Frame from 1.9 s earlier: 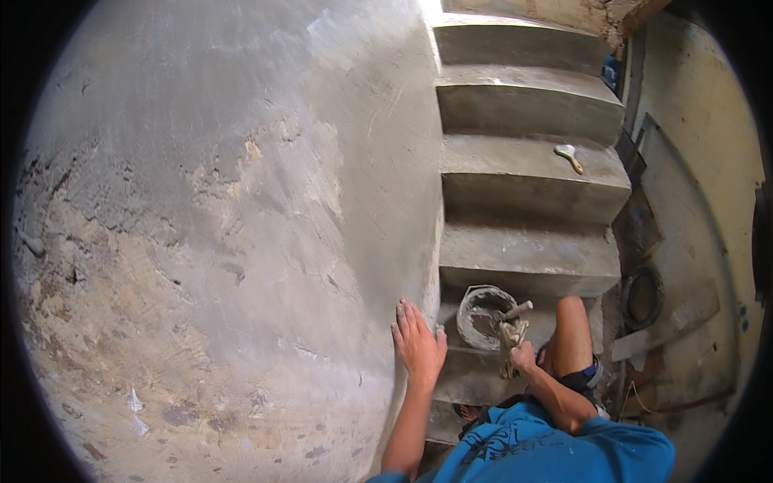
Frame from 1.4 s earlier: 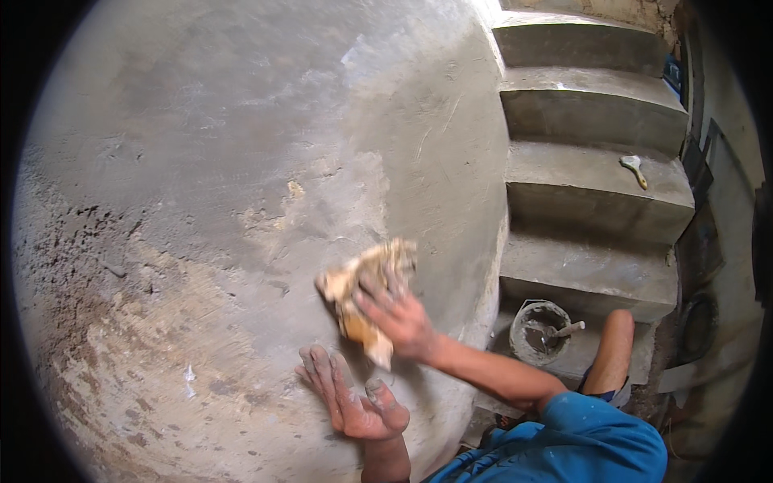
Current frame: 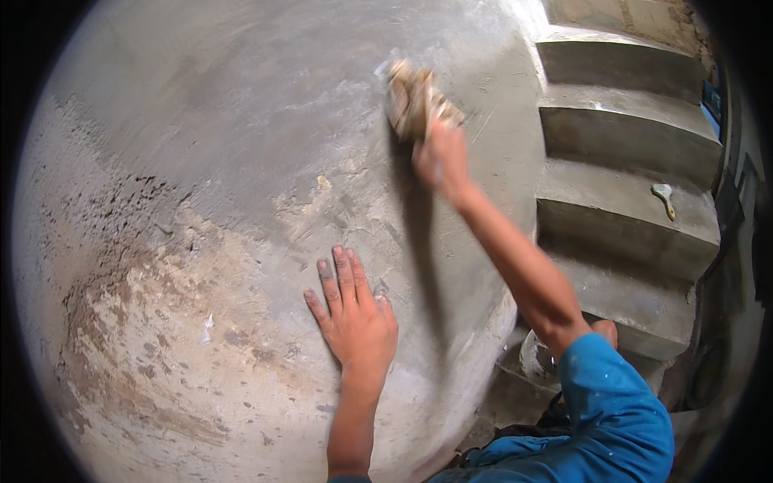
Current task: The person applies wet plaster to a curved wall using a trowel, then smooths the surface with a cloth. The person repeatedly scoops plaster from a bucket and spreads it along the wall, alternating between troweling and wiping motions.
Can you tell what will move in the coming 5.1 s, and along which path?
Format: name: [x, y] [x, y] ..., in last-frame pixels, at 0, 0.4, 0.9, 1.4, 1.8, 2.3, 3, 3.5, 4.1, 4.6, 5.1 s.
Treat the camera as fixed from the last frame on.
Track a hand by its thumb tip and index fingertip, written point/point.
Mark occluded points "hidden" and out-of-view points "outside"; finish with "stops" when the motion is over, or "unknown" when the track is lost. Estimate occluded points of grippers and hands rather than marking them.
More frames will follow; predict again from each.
crumpled tan cloth: [417, 103] [364, 157] [335, 263] [437, 371] [610, 295] [626, 302] stops
flat plaster-coated trowel blade: hidden hidden hidden hidden [546, 348] [540, 351] [543, 353] [543, 361] [539, 356] [550, 345] [520, 287]
left hand: [379, 299]/[348, 255] [365, 323]/[328, 282] [378, 352]/[338, 318] [368, 381]/[336, 347] [464, 417]/[458, 394] [455, 420]/[451, 399] [461, 419]/[459, 400] [458, 420]/[458, 402] [444, 405]/[445, 383] [415, 333]/[413, 295] [394, 326]/[388, 288]
right hand: [415, 159]/[402, 124] [379, 175]/[364, 149] [349, 248]/[327, 222] [457, 385]/[441, 368] [606, 303]/[610, 299] [540, 361]/[544, 357] [546, 354]/[547, 357] [548, 357]/[551, 358] [549, 356]/[545, 359] [566, 346]/[561, 339] [545, 294]/[538, 284]

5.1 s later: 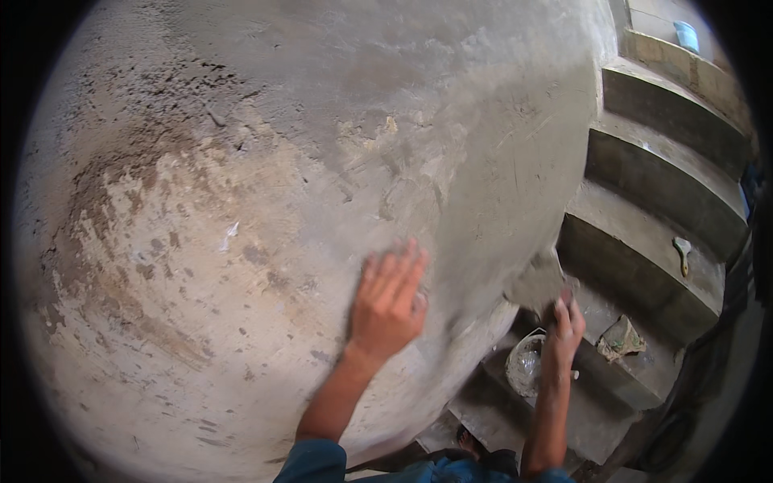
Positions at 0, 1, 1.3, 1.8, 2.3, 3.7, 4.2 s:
flat plaster-coated trowel blade: [540, 284] [374, 113] [428, 103] [455, 97] [432, 150] [414, 77] [451, 157]
left hand: [412, 288]/[418, 247] [256, 201]/[263, 145] [257, 206]/[260, 152] [258, 205]/[264, 151] [252, 207]/[256, 152] [253, 212]/[261, 152] unknown
right hand: [557, 301]/[552, 289] [373, 158]/[367, 141] [413, 161]/[414, 132] [439, 135]/[436, 117] [402, 210]/[405, 188] [424, 144]/[418, 130] [432, 209]/[431, 188]

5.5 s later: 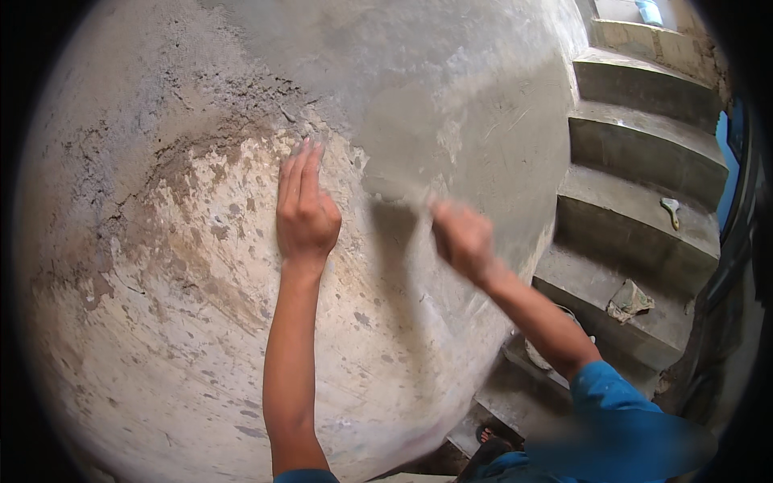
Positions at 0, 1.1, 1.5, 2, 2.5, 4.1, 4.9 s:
flat plaster-coated trowel blade: [405, 193] [556, 350] [547, 350] [554, 351] [543, 275] [417, 167] [460, 96]
left hand: [308, 189]/[317, 143] [480, 408]/[480, 392] [463, 407]/[466, 396] [475, 398]/[478, 386] [433, 307]/[441, 279] [360, 239]/[356, 198] [373, 250]/[380, 211]
right hand: [435, 216]/[430, 203] [562, 345]/[565, 347] [554, 342]/[557, 348] [563, 354]/[563, 354] [559, 285]/[557, 279] [448, 169]/[442, 155] [465, 135]/[462, 123]

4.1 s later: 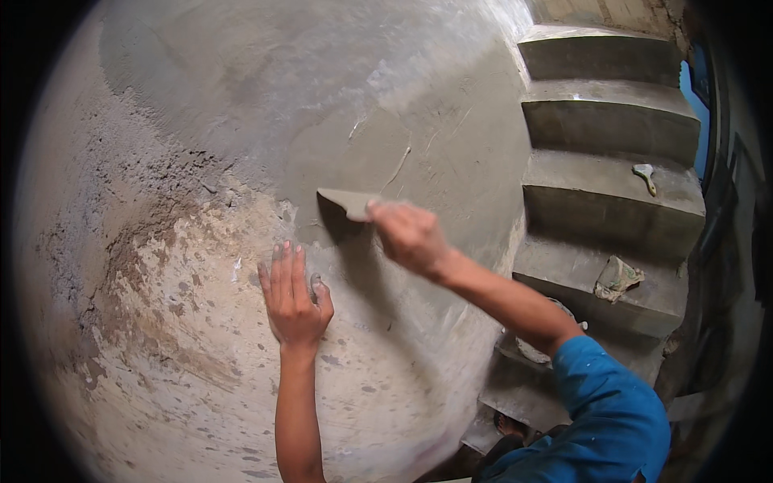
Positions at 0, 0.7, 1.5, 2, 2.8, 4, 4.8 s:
flat plaster-coated trowel blade: [351, 203] [384, 116] [351, 276] [385, 208] [373, 200] [383, 200] [401, 244]
left hand: [312, 285]/[297, 248] [329, 291]/[326, 253] [303, 291]/[306, 267] [314, 298]/[318, 267] [296, 301]/[299, 267] stops
right hand: [384, 197]/[374, 185] [397, 156]/[391, 145] [367, 293]/[359, 280] [404, 241]/[393, 223] [402, 230]/[395, 211] [407, 236]/[400, 223] [416, 280]/[412, 264]

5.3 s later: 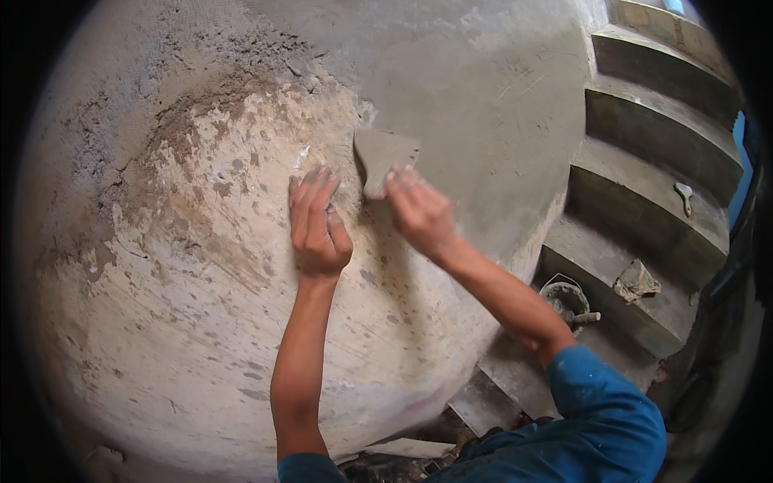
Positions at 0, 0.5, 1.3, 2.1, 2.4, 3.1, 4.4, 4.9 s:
flat plaster-coated trowel blade: [384, 157] [394, 76] [423, 228] [448, 178] [436, 263] [472, 178] [445, 252] [451, 266]
left hand: [330, 209]/[335, 177] [334, 207]/[337, 173] [341, 205]/[348, 172] [341, 206]/[347, 172] [341, 205]/[348, 171] [350, 205]/[361, 173] stops
right hand: [408, 218]/[403, 199] [433, 123]/[425, 106] [444, 248]/[433, 236] [451, 239]/[450, 221] [449, 272]/[441, 261] [479, 224]/[480, 209] [459, 275]/[454, 262] [460, 282]/[460, 268]

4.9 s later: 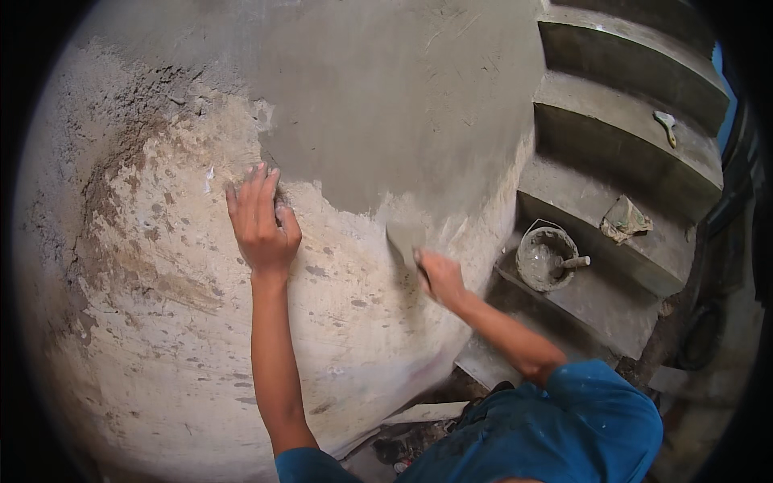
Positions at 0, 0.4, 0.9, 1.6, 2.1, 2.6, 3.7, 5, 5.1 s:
crumpled tan cloth: [624, 220] [624, 220] [624, 220] [622, 222] [534, 289] [469, 237] [365, 160] [346, 168] [311, 188]
flat plaster-coated trowel blade: [406, 239] [411, 230] [543, 260] [549, 256] stops
left hand: [274, 205]/[275, 170] [269, 211]/[270, 175] [257, 212]/[255, 183] [270, 229]/[264, 199] [512, 301]/[509, 293] [399, 277]/[391, 254] [280, 210]/[275, 166] [251, 211]/[239, 168] [246, 211]/[232, 169]
right hand: [422, 252]/[418, 238] [429, 266]/[426, 257] [546, 265]/[554, 268] [630, 233]/[633, 239] [552, 308]/[549, 290] [468, 258]/[472, 230] [369, 213]/[364, 188] [329, 188]/[324, 161] [314, 204]/[308, 167]

